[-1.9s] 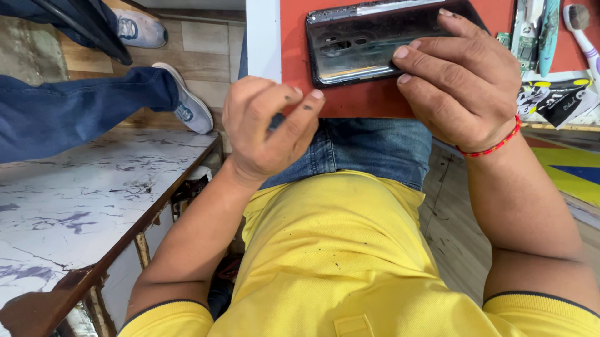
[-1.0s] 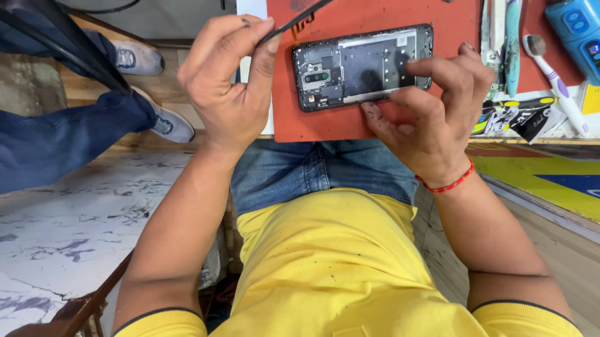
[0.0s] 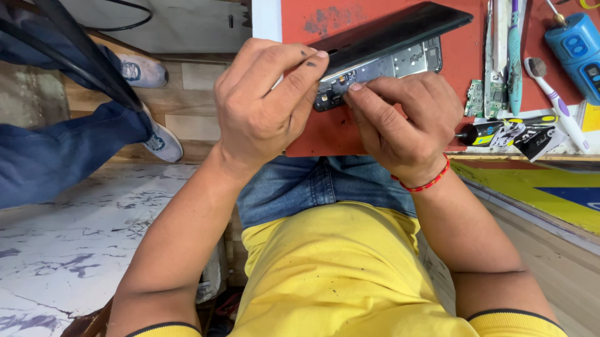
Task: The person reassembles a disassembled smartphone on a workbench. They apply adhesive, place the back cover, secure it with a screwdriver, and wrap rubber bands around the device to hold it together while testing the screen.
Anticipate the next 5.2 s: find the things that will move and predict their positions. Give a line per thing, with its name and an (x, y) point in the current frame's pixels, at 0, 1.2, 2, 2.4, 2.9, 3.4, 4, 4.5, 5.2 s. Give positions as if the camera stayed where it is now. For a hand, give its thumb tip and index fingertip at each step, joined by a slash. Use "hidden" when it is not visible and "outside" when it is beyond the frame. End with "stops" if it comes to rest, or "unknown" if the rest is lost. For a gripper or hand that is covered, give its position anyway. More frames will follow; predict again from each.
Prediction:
black phone back cover: (384, 37) (370, 54) (350, 60) (346, 60) (347, 59) (361, 58) (362, 57) (364, 58) (371, 59)
left hand: (317, 67)/(324, 52) (308, 81)/(319, 64) (307, 87)/(314, 76) (305, 89)/(312, 76) (302, 89)/(308, 79) (308, 85)/(316, 77) (300, 90)/(310, 81) (304, 93)/(314, 81) (306, 92)/(320, 80)
right hand: (352, 92)/(354, 89) (349, 94)/(352, 93) (340, 109)/(336, 101) (345, 117)/(331, 102) (345, 127)/(338, 112) (344, 120)/(333, 100) (432, 102)/(432, 98) (345, 136)/(331, 111) (353, 133)/(347, 115)

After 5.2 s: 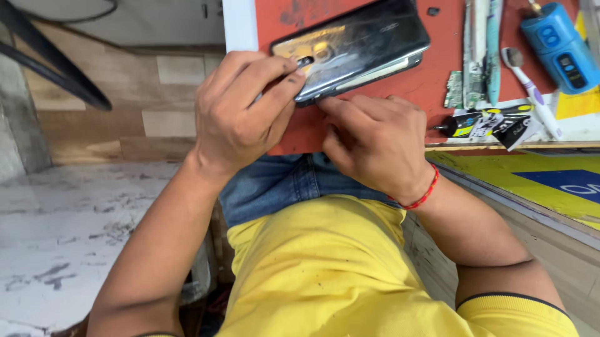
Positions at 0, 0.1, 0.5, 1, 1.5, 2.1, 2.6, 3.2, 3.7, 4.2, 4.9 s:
black phone back cover: (352, 49) (352, 47) (350, 46) (348, 42) (337, 44) (323, 50) (319, 52) (325, 49) (328, 48) (322, 54) (319, 53)
left hand: (287, 86)/(300, 73) (285, 84)/(298, 71) (284, 88)/(292, 75) (278, 85)/(290, 71) (270, 87)/(275, 70) (264, 86)/(271, 70) (266, 87)/(268, 73) (268, 88)/(272, 73) (268, 89)/(274, 72) (266, 90)/(271, 74) (266, 90)/(270, 76)
right hand: (338, 126)/(330, 108) (381, 99)/(372, 90) (465, 22)/(462, 11) (491, 17)/(498, 10) (343, 105)/(344, 97) (320, 94)/(324, 90) (328, 95)/(330, 84) (347, 119)/(343, 107) (325, 103)/(324, 96) (317, 103)/(314, 99) (313, 100)/(314, 98)

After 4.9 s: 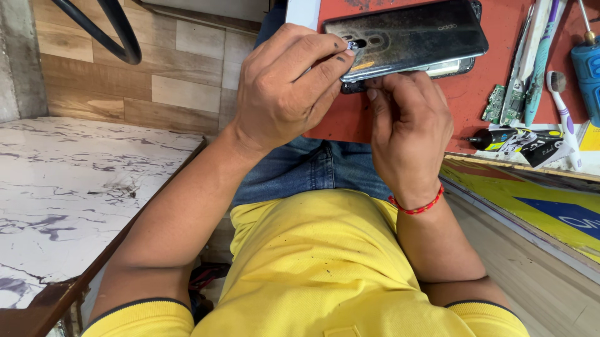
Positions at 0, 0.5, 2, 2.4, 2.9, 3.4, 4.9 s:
black phone back cover: (405, 39) (408, 39) (406, 42) (413, 35) (406, 32) (389, 37) (395, 41)
left hand: (336, 68)/(349, 53) (336, 69)/(349, 53) (333, 73)/(346, 55) (333, 67)/(347, 49) (328, 61)/(347, 47) (321, 60)/(338, 54) (325, 65)/(342, 54)
right hand: (374, 89)/(376, 87) (375, 93)/(378, 85) (377, 112)/(369, 93) (540, 95)/(547, 87) (538, 106)/(549, 102) (581, 144)/(596, 137) (595, 138)/outside

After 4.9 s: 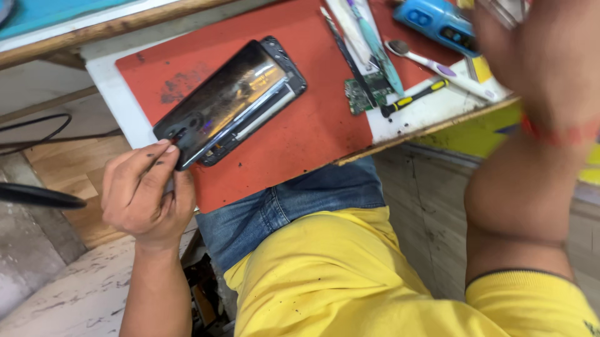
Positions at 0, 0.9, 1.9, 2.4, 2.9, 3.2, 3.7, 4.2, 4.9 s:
black phone back cover: (221, 103) (217, 102) (210, 108) (181, 124) (176, 130) (172, 131) (172, 135) stops
yellow and black screwdriver: (414, 97) (321, 39) (313, 62) (241, 160) (228, 159) (232, 164) (277, 151) (278, 158) (217, 181)
left hand: (176, 160)/(174, 150) (175, 164)/(170, 152) (173, 165)/(160, 156) (162, 172)/(146, 163) (163, 171)/(145, 164) (162, 171)/(143, 166) (160, 172)/(146, 167) (162, 173)/(146, 168) (162, 179)/(150, 171)
right hand: (465, 66)/(468, 33) (306, 62)/(314, 49) (296, 77)/(297, 70) (231, 161)/(216, 159) (224, 162)/(206, 160) (223, 162)/(203, 160) (255, 149)/(244, 150) (258, 162)/(261, 142) (202, 163)/(247, 161)

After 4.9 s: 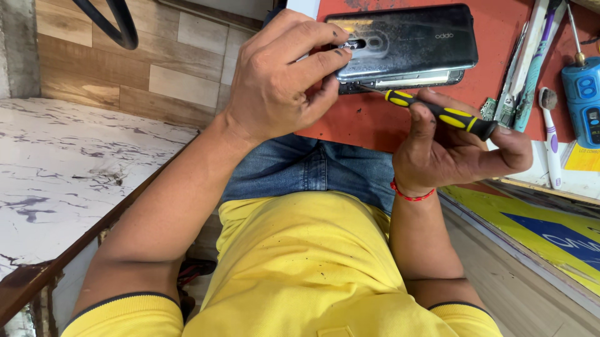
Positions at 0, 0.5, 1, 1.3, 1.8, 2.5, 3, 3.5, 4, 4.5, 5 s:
yellow and black screwdriver: (431, 109) (431, 108) (429, 115) (436, 113) (431, 117) (437, 123) (425, 117) (411, 130) (384, 119) (376, 108) (424, 141)
left hand: (327, 70)/(344, 54) (328, 71)/(346, 53) (330, 71)/(347, 54) (330, 72)/(346, 54) (329, 73)/(347, 53) (329, 75)/(341, 59) (326, 79)/(339, 59) (330, 86)/(338, 64) (332, 87)/(339, 60) (331, 84)/(342, 63) (391, 121)/(400, 101)
right hand: (432, 83)/(514, 110) (424, 91)/(499, 116) (431, 96)/(499, 128) (435, 81)/(520, 116) (431, 101)/(496, 135) (432, 111)/(500, 141) (421, 106)/(488, 134) (389, 118)/(398, 106) (364, 107)/(367, 94) (359, 96)/(364, 93) (404, 101)/(411, 103)

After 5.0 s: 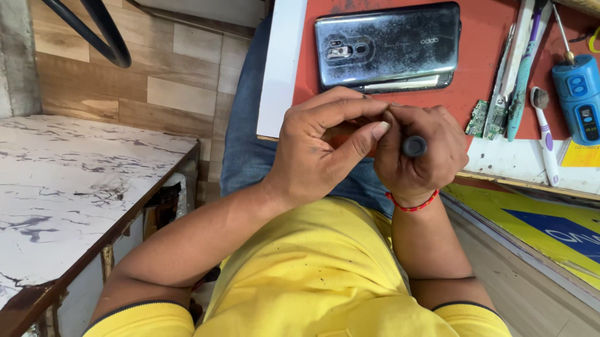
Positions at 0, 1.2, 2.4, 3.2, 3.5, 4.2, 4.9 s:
black phone back cover: (387, 44) (387, 44) (378, 54) (376, 53) (378, 48) (380, 47) (384, 47)
yellow and black screwdriver: (413, 147) (425, 140) (363, 121) (361, 128) (326, 135) (472, 129) (407, 110)
left hand: (378, 130)/(386, 110) (368, 120)/(370, 109) (319, 96)/(318, 53) (319, 92)/(315, 54) (313, 89)/(313, 48) (316, 93)/(317, 51) (315, 96)/(316, 53)
right hand: (392, 108)/(398, 111) (388, 118)/(396, 120) (344, 108)/(347, 110) (357, 125)/(342, 102) (344, 118)/(335, 96) (461, 114)/(462, 103) (391, 105)/(465, 116)

